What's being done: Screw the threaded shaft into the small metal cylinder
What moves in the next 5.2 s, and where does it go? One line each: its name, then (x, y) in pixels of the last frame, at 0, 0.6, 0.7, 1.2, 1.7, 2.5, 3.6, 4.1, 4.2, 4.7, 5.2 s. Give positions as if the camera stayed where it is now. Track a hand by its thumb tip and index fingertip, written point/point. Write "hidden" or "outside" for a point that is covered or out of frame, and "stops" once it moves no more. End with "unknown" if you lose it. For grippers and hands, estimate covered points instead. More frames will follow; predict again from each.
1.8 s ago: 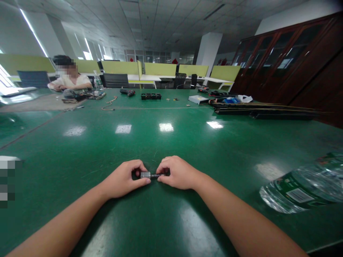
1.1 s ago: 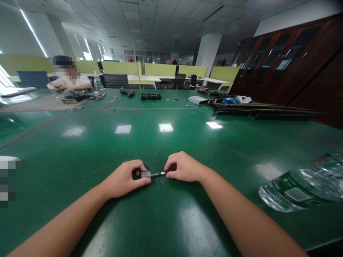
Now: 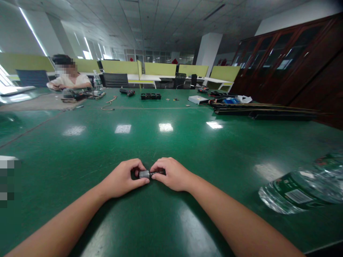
black coil spring: (158, 173) (156, 172) (156, 172) (156, 172) (157, 171) (157, 172) (158, 173) (159, 172) (161, 171) (168, 167) (160, 167)
left hand: (148, 180)/(143, 176) (146, 178)/(142, 174) (146, 178)/(142, 173) (146, 178)/(142, 173) (146, 179)/(143, 171) (147, 179)/(143, 172) (147, 178)/(143, 171) (148, 178)/(143, 171) (148, 178)/(143, 171) (148, 176)/(143, 170) (149, 175)/(147, 169)
right hand: (153, 177)/(151, 175) (150, 177)/(150, 173) (150, 177)/(150, 174) (154, 178)/(150, 173) (154, 176)/(151, 172) (153, 177)/(152, 173) (156, 178)/(155, 173) (159, 176)/(159, 173) (160, 176)/(159, 172) (166, 171)/(166, 169) (154, 171)/(153, 169)

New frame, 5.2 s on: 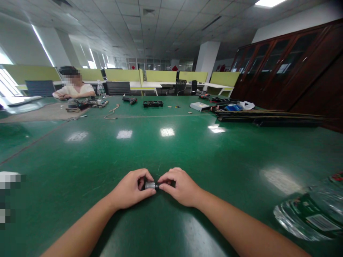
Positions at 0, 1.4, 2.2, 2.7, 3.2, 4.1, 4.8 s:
black coil spring: (166, 183) (165, 188) (172, 179) (170, 182) (165, 185) stops
right hand: (160, 187)/(158, 185) (163, 195)/(161, 189) (170, 183)/(170, 180) (166, 187)/(165, 183) (162, 192)/(159, 186) (161, 191)/(158, 187) (162, 193)/(162, 188)

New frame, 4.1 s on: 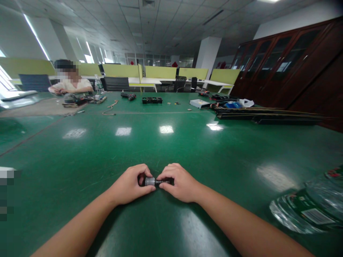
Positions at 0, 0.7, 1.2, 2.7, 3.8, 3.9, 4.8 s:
right hand: (160, 186)/(156, 183) (161, 188)/(161, 184) (164, 186)/(164, 184) (158, 185)/(158, 181) stops

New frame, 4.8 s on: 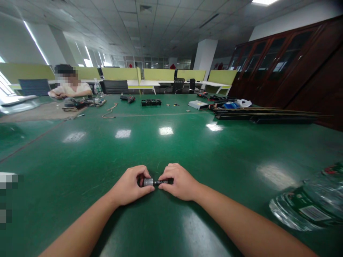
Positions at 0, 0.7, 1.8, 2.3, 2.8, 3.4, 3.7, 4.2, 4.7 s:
black coil spring: (162, 182) (162, 182) (173, 178) (163, 182) (163, 183) (164, 183) (165, 182) (172, 176) (166, 179)
right hand: (159, 188)/(158, 184) (160, 187)/(161, 182) (167, 186)/(167, 181) (162, 185)/(157, 182) (158, 189)/(156, 183) (161, 189)/(160, 185) (163, 187)/(164, 185) (169, 179)/(168, 178) (161, 186)/(161, 180)

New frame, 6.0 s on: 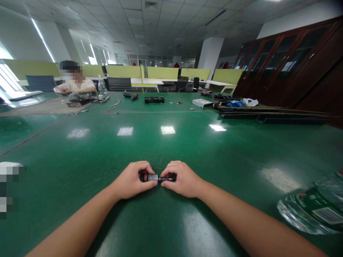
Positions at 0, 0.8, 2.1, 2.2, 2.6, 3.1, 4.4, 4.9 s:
black coil spring: (167, 179) (168, 178) (173, 174) (168, 176) stops
right hand: (162, 184)/(162, 181) (167, 182)/(167, 180) (169, 179)/(166, 176) (165, 181)/(161, 175) (163, 182)/(161, 179) (162, 185)/(159, 179) (164, 186)/(165, 181) (167, 184)/(167, 180)

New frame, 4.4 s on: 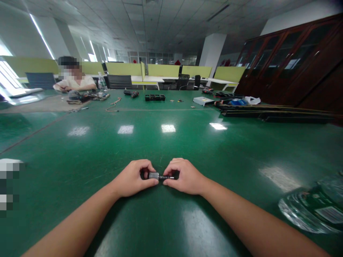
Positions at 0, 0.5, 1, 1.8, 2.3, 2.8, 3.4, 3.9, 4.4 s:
black coil spring: (168, 178) (169, 176) (174, 174) (176, 173) (168, 174) (167, 177) stops
right hand: (165, 183)/(165, 179) (167, 182)/(167, 178) (170, 180)/(170, 177) (172, 178)/(172, 176) (163, 179)/(161, 176) (163, 183)/(161, 178) (164, 181)/(161, 178) (164, 183)/(162, 178) (166, 182)/(166, 178)

